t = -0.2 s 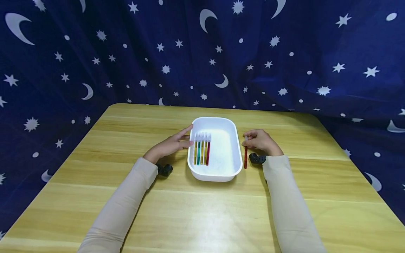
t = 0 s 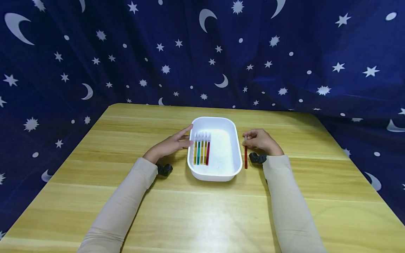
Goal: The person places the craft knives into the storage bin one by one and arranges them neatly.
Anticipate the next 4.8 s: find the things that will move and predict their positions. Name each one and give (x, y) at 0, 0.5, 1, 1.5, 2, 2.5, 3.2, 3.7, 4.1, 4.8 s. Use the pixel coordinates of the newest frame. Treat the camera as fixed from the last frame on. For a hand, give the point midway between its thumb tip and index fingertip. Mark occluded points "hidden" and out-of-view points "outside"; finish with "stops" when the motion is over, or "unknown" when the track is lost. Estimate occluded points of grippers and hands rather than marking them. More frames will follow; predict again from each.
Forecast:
red craft knife with clear cap: (246, 153) (248, 151) (248, 141) (248, 137) (243, 136) (235, 137) (225, 139) (221, 141) (216, 143) (213, 146)
right hand: (248, 140) (250, 137) (252, 125) (251, 120) (246, 119) (239, 119) (229, 121) (224, 123) (219, 125) (216, 131)

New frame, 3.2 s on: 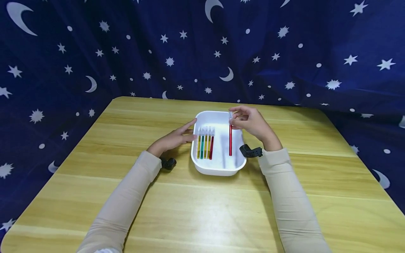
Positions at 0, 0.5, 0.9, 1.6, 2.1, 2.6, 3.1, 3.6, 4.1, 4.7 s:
red craft knife with clear cap: (230, 134) (225, 136) (221, 138) (217, 141) (215, 143) stops
right hand: (234, 116) (229, 118) (224, 120) (221, 126) (220, 129) (220, 130) (220, 132) (221, 128) (223, 123) (235, 119)

